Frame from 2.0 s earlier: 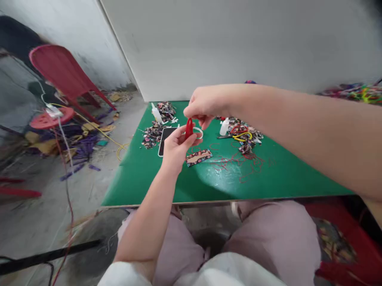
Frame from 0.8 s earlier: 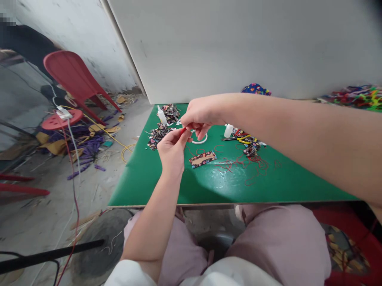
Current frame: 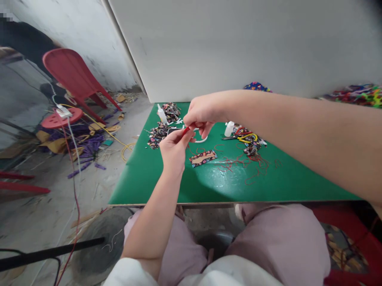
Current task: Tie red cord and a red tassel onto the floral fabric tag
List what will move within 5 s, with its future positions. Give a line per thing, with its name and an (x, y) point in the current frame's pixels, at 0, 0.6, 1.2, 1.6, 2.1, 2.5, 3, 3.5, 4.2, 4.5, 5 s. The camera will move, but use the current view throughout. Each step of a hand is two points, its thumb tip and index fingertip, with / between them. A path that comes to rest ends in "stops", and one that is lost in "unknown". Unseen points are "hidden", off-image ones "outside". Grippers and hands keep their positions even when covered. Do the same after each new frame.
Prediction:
red thread tassel: (190, 131) (190, 133) (188, 129) (191, 138) (193, 136) (190, 141) (187, 125) (187, 124) (185, 138) (186, 134) (189, 136)
left hand: (193, 130)/(191, 129) (191, 130)/(189, 124) (186, 137)/(188, 132) (190, 131)/(189, 122) (201, 145)/(202, 140) (184, 134)/(193, 132) (189, 135)/(192, 133) (176, 128)/(179, 121) (188, 133)/(187, 131) (188, 135)/(190, 131) (191, 137)/(196, 134)
right hand: (191, 127)/(195, 129) (188, 125)/(193, 128) (190, 118)/(193, 120) (181, 132)/(190, 130) (189, 130)/(193, 128) (183, 136)/(192, 133) (186, 114)/(194, 117) (189, 112)/(195, 116) (183, 133)/(191, 136) (184, 134)/(193, 139) (191, 134)/(197, 136)

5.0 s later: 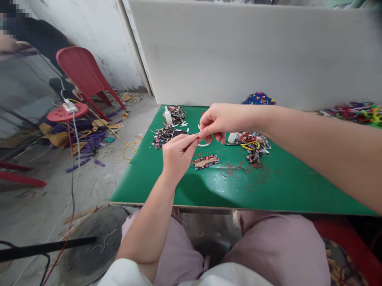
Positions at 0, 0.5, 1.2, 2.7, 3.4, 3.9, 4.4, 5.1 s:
red thread tassel: (198, 139) (200, 139) (200, 140) (209, 180) (214, 183) (214, 182) (217, 182) (217, 180)
left hand: (199, 140)/(205, 137) (199, 143)/(205, 137) (199, 142)/(200, 140) (220, 214)/(219, 191) (216, 200)/(209, 178) (219, 201)/(210, 178) (218, 201)/(216, 183) (223, 202)/(222, 181)
right hand: (201, 137)/(206, 140) (203, 138)/(208, 141) (215, 130)/(216, 134) (220, 184)/(221, 185) (226, 187)/(227, 190) stops

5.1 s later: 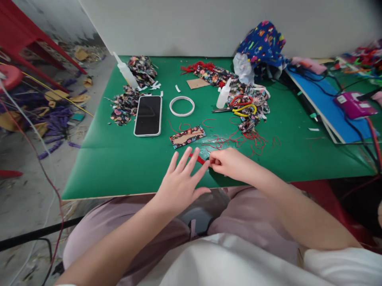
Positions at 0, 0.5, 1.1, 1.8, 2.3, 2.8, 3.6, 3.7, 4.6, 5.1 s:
red thread tassel: (201, 160) (203, 162) (198, 160) (207, 164) hidden hidden (214, 151) (214, 152) (210, 153) (201, 162)
left hand: (207, 187)/(205, 162) (208, 188)/(203, 159) (205, 177)/(191, 149) (212, 184)/(210, 158) (228, 174)/(235, 138) (220, 168)/(224, 141) (212, 154)/(209, 156) (211, 154)/(208, 155) (204, 155)/(202, 157) (189, 159)/(182, 164)
right hand: (213, 165)/(213, 168) (214, 165)/(214, 168) (214, 166)/(213, 168) (215, 164)/(213, 168) (219, 162)/(218, 166) (215, 161)/(217, 164) (218, 152)/(217, 155) (219, 152)/(217, 155) (222, 154)/(222, 158) (218, 161)/(217, 165)

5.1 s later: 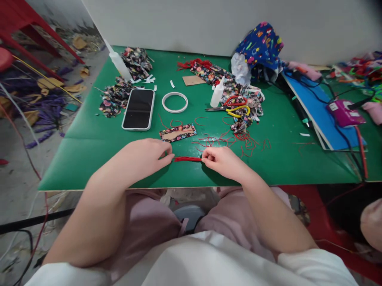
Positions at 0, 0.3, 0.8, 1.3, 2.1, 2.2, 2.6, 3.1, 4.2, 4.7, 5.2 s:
red thread tassel: (188, 160) (191, 159) (196, 157) (200, 156) (194, 157) (194, 157) (187, 151) (195, 150) (196, 147) (195, 150) (194, 158)
left hand: (175, 156)/(168, 161) (205, 148)/(212, 144) (207, 157)/(212, 143) (200, 157)/(199, 160) (199, 157)/(198, 161) (198, 158)/(198, 161) (197, 151)/(199, 154) (199, 149)/(201, 153) (198, 143)/(198, 147) (201, 148)/(201, 153) (207, 157)/(207, 164)
right hand: (206, 160)/(204, 164) (206, 159)/(205, 162) (206, 158)/(207, 162) (204, 159)/(205, 162) (204, 158)/(204, 161) (204, 157)/(204, 160) (210, 146)/(211, 149) (203, 150)/(201, 147) (203, 148)/(206, 151) (209, 155)/(204, 153) (206, 147)/(204, 152)

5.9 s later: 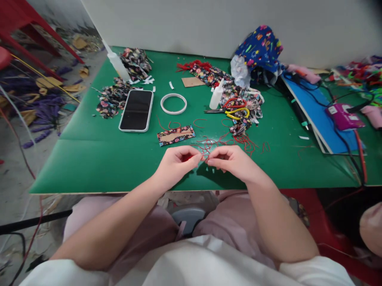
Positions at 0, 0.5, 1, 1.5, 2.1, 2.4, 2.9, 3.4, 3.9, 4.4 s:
red thread tassel: (192, 157) (193, 157) (195, 156) (194, 155) (191, 155) (190, 153) (188, 153) (186, 152) (194, 152) (199, 155)
left hand: (202, 157)/(201, 162) (197, 154)/(199, 157) (198, 155)/(200, 157) (198, 155)/(200, 157) (198, 155)/(201, 157) (200, 152)/(200, 158) (198, 150)/(199, 154) (196, 148)/(198, 152) (197, 147)/(198, 152) (202, 151)/(202, 159)
right hand: (206, 162)/(207, 164) (204, 161)/(207, 160) (203, 153)/(206, 152) (202, 152)/(207, 150) (202, 152)/(207, 150) (202, 154)/(204, 151) (203, 154)/(204, 150) (201, 156)/(195, 152) (198, 159)/(204, 149) (208, 149)/(203, 150)

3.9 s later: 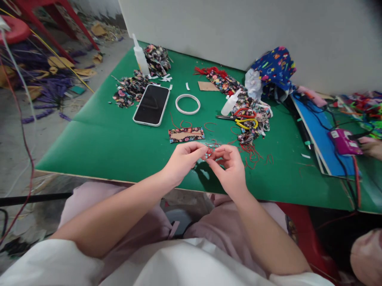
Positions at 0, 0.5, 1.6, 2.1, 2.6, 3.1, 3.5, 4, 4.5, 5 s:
red thread tassel: (205, 153) (210, 156) (204, 163) (207, 153) (202, 150) (207, 162) (211, 162) (208, 165) (207, 156) (206, 157)
left hand: (209, 149)/(209, 154) (214, 153)/(212, 161) (216, 165)/(216, 172) (207, 151)/(209, 156) (206, 147)/(208, 150) (217, 163)/(216, 170) (218, 163)/(217, 170) (221, 170)/(219, 177) (210, 150)/(210, 154) (211, 151)/(211, 155)
right hand: (208, 160)/(216, 152) (219, 152)/(213, 152) (216, 159)/(210, 153) (206, 157)/(208, 160) (194, 169)/(198, 173) (217, 159)/(213, 156) (217, 161)/(215, 157) (217, 155)/(217, 157) (205, 163)/(205, 163) (205, 160)/(205, 155)

